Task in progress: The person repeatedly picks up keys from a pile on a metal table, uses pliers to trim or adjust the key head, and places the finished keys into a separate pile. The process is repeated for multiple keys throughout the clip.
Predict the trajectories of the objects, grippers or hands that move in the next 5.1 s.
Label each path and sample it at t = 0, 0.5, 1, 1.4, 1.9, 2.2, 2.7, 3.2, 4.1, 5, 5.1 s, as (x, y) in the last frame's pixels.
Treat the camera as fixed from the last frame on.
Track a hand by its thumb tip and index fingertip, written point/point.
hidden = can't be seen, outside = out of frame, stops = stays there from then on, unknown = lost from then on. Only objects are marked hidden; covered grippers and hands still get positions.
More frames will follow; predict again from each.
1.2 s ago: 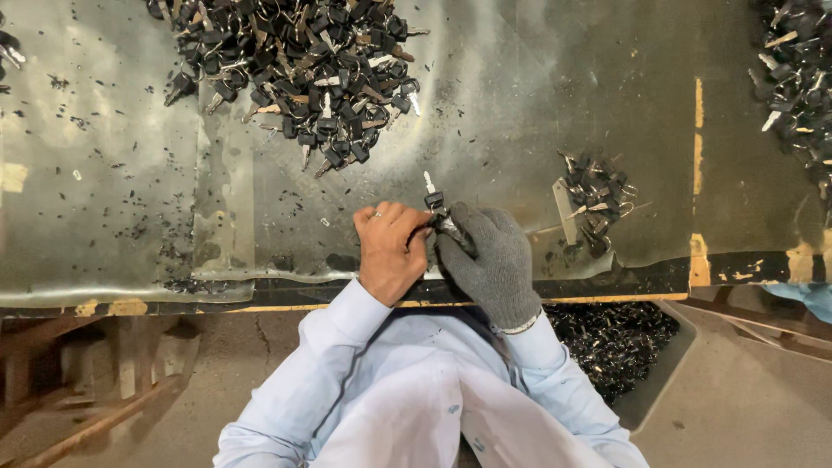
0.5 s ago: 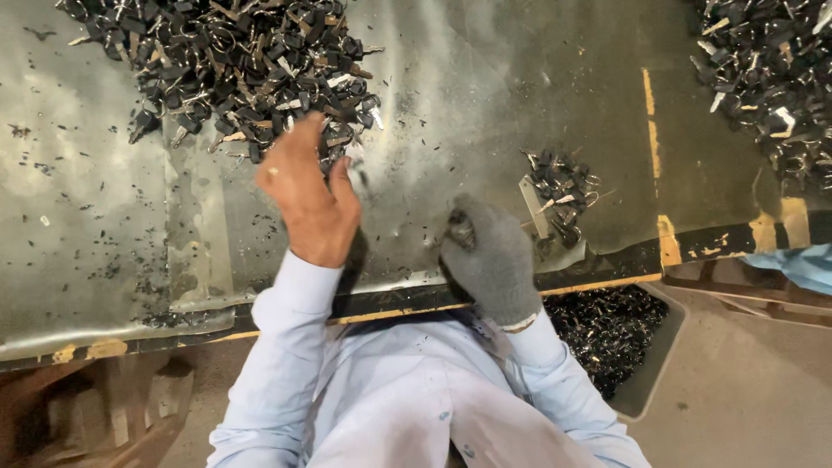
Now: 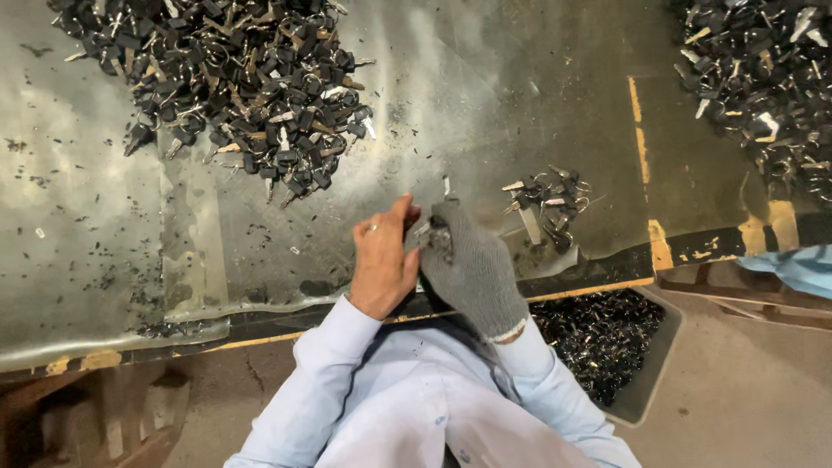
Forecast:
small metal pliers: (439, 238) (476, 263) (455, 238) (433, 238) (446, 235) (428, 237) (440, 238) hidden hidden (439, 221) (438, 226)
black-headed keys on a ring: (447, 198) (401, 245) (427, 210) (425, 213) (425, 216) (423, 201) (429, 209) (422, 215) (422, 209) (425, 194) (426, 195)
left hand: (417, 248)/(408, 196) (399, 257)/(396, 223) (420, 234)/(423, 212) (406, 243)/(413, 234) (411, 232)/(414, 222) (407, 234)/(415, 218) (409, 244)/(407, 214) (403, 252)/(393, 222) (401, 236)/(417, 212) (408, 222)/(411, 211) (410, 225)/(412, 215)
right hand: (428, 244)/(436, 207) (456, 268)/(471, 224) (453, 251)/(471, 208) (430, 246)/(429, 222) (436, 242)/(439, 214) (425, 232)/(424, 214) (431, 249)/(433, 224) (417, 257)/(425, 238) (437, 223)/(464, 181) (432, 227)/(432, 203) (429, 224)/(427, 204)

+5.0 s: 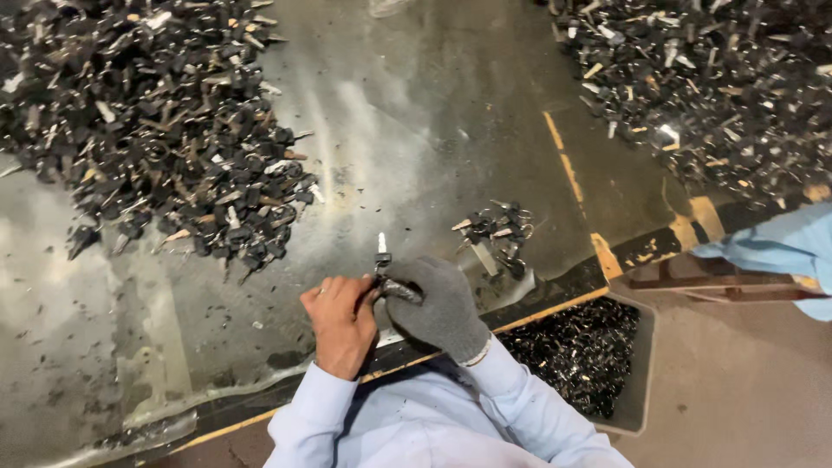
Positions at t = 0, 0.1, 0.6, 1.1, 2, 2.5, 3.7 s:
small metal pliers: (399, 290) (399, 295) (394, 289) (396, 290) (399, 293) (386, 318) (419, 327)
black-headed keys on a ring: (382, 265) (383, 266) (385, 265) (381, 260) (379, 268) (370, 277) (381, 287)
left hand: (371, 293)/(372, 282) (374, 295)/(373, 286) (373, 292)/(376, 282) (368, 294)/(373, 285) (373, 299)/(364, 272) (369, 311)/(362, 292) (359, 313)/(369, 289)
right hand: (393, 297)/(389, 274) (390, 294)/(384, 276) (390, 297)/(390, 272) (381, 292)/(382, 281) (392, 303)/(385, 281) (381, 316)/(376, 294) (418, 339)/(416, 293)

